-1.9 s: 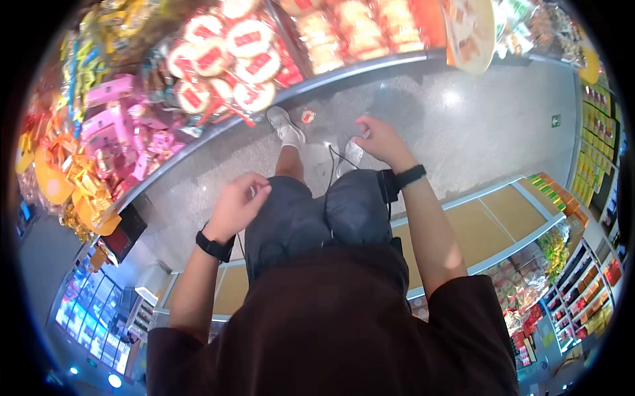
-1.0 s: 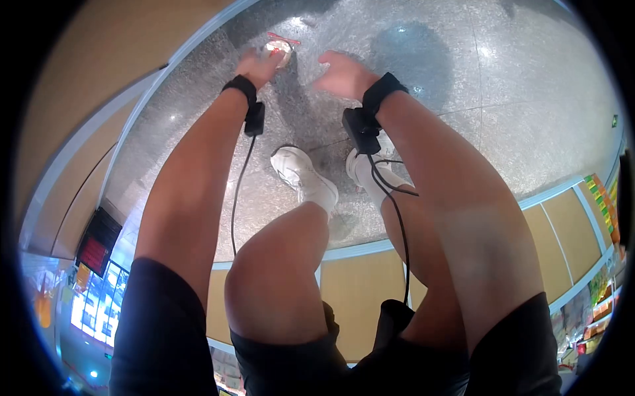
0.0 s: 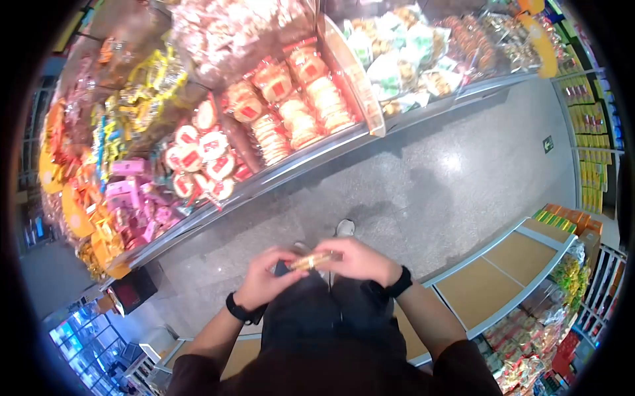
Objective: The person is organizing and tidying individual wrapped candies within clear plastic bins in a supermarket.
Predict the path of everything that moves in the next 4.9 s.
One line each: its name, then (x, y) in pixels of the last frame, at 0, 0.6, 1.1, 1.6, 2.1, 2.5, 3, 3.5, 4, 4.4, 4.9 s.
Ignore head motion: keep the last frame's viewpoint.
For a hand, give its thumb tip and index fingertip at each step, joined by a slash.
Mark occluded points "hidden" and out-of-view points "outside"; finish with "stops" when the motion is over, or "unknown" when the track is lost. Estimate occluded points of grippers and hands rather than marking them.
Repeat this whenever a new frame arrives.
round wrapped cracker with red label: (312, 260) (254, 151) (264, 93) (301, 79) (303, 72) (307, 71) (298, 73) hidden hidden hidden hidden
round wrapped cracker with red label: (213, 145) (213, 145) (213, 145) (213, 145) (213, 145) (213, 145) (213, 145) (214, 146) (224, 123) (248, 111) (247, 111)
left hand: (303, 274)/(296, 260) (259, 174)/(253, 158) (268, 110)/(263, 106) (300, 101)/(295, 86) (310, 96)/(306, 73) (309, 98)/(307, 73) (297, 100)/(291, 101) (213, 148)/(196, 147) (217, 125)/(213, 114) (235, 114)/(229, 110) (230, 115)/(225, 107)
right hand: (319, 269)/(315, 258) (296, 170)/(294, 153) (296, 98)/(287, 92) (319, 70)/(315, 61) (311, 66)/(319, 51) (311, 86)/(318, 68) (306, 80)/(322, 52) (258, 108)/(255, 89) (231, 129)/(232, 115) (255, 116)/(256, 106) (254, 116)/(258, 109)

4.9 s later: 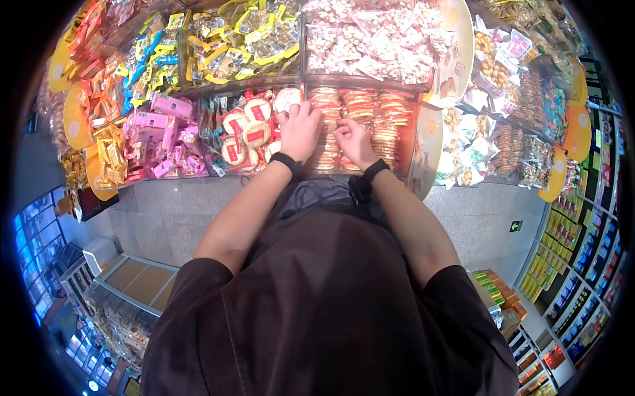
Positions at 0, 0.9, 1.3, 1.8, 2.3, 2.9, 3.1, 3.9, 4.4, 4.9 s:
round wrapped cracker with red label: (287, 100) (315, 120) (352, 143) (364, 127) (361, 125) hidden hidden hidden hidden hidden
round wrapped cracker with red label: (256, 134) (256, 134) (256, 134) (256, 134) (256, 134) (256, 134) (261, 131) (259, 141) (306, 158) (377, 141)
left hand: (319, 125)/(318, 115) (308, 110)/(323, 106) (345, 146)/(341, 141) (360, 130)/(353, 118) (355, 126)/(346, 113) (344, 128)/(333, 114) (267, 130)/(260, 114) (264, 141)/(251, 130) (305, 159)/(311, 125) (369, 133)/(368, 123)
right hand: (333, 132)/(337, 124) (335, 150)/(329, 142) (360, 152)/(361, 144) (363, 133)/(365, 130) (364, 129)/(367, 124) (376, 133)/(380, 124) (369, 140)/(371, 132) (333, 161)/(330, 152) (321, 158)/(316, 135) (374, 150)/(376, 138)

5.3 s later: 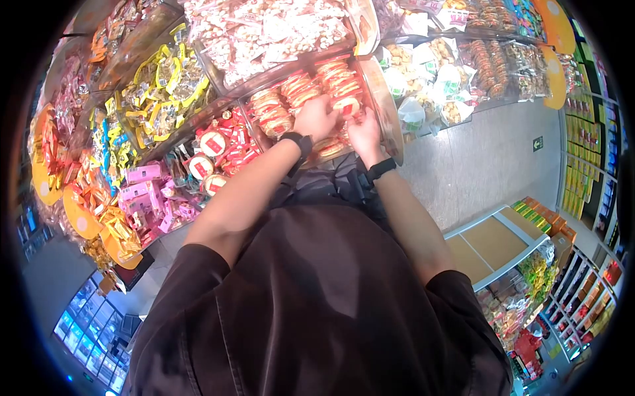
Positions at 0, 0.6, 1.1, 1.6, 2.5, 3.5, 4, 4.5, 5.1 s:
round wrapped cracker with red label: (247, 174) (247, 174) (247, 174) (247, 174) (247, 174) (247, 174) (253, 179) (216, 163) (177, 154)
left hand: (340, 109)/(327, 110) (342, 103)/(330, 102) (341, 105)/(328, 108) (336, 103)/(331, 102) (331, 109)/(319, 115) (263, 191)/(241, 169) (260, 189)/(245, 173) (230, 168)/(215, 150) (192, 148)/(179, 156)
right hand: (349, 117)/(366, 106) (343, 115)/(353, 98) (341, 117)/(351, 101) (341, 120)/(349, 103) (337, 126)/(332, 122) (292, 148)/(309, 159) (294, 149)/(309, 160) (293, 148)/(306, 160) (305, 149)/(324, 164)

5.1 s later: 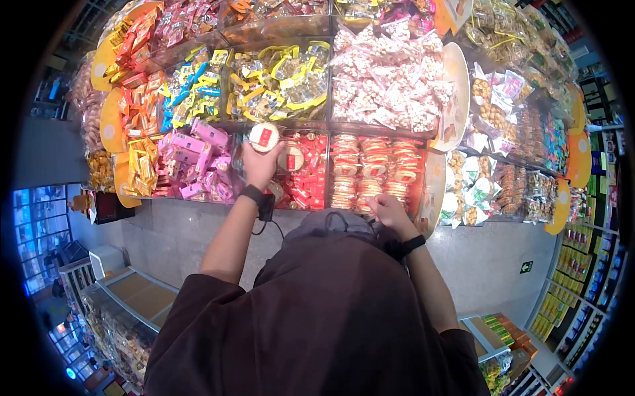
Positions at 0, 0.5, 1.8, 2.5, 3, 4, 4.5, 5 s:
round wrapped cracker with red label: (263, 138) (329, 177) (344, 175) stops
round wrapped cracker with red label: (291, 159) (291, 159) (291, 159) (331, 175) (374, 185) (369, 177) stops
round wrapped cracker with red label: (269, 188) (269, 188) (269, 188) (269, 188) (269, 188) (269, 188) (272, 191) (359, 195)
left hand: (279, 142)/(260, 141) (345, 197)/(329, 178) (333, 191)/(332, 185) (327, 178)/(323, 173) (366, 194)/(361, 188) (295, 196)/(277, 176) (279, 203)/(260, 181) (365, 194)/(359, 192)
right hand: (366, 195)/(373, 212) (352, 202)/(347, 196) (348, 182)/(358, 177) (340, 200)/(339, 187) (382, 189)/(383, 181) (374, 204)/(379, 193) (345, 208)/(347, 196) (364, 203)/(366, 190)

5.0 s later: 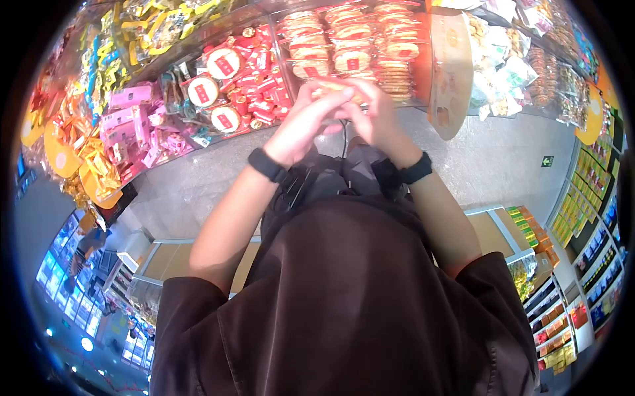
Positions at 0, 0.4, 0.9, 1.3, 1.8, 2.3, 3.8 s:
round wrapped cracker with red label: (335, 92) (402, 67) (402, 57) stops
round wrapped cracker with red label: (202, 91) (202, 91) (202, 91) (202, 91) (209, 89) (190, 92) hidden
left hand: (343, 90)/(337, 87) (393, 79)/(385, 71) (395, 64)/(384, 55) (398, 64)/(389, 49) (230, 94)/(206, 72) (199, 93)/(170, 83) (234, 69)/(210, 62)
right hand: (347, 102)/(345, 82) (409, 78)/(414, 65) (403, 77)/(411, 63) (398, 74)/(395, 64) (330, 95)/(327, 84) (257, 124)/(251, 104) (278, 90)/(283, 87)

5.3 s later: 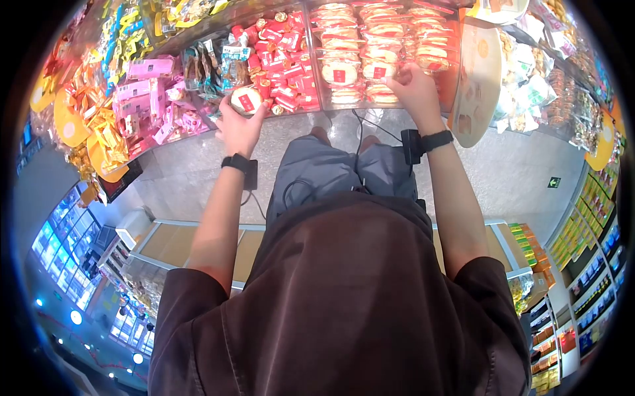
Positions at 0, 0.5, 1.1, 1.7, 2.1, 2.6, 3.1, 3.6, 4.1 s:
round wrapped cracker with red label: (245, 101) (353, 95) (434, 78) stops
left hand: (266, 105)/(230, 98) (345, 105)/(337, 91) (427, 84)/(413, 66) (411, 96)/(394, 76) (386, 86)/(372, 65) (386, 78)/(366, 71) (334, 131)/(324, 121) (266, 178)/(260, 163) (191, 143)/(195, 134)
right hand: (387, 79)/(403, 73) (385, 93)/(385, 82) (440, 90)/(439, 79) (425, 89)/(423, 79) (402, 90)/(403, 73) (404, 90)/(404, 73) (403, 79)/(393, 59) (348, 86)/(350, 85) (231, 105)/(241, 99)

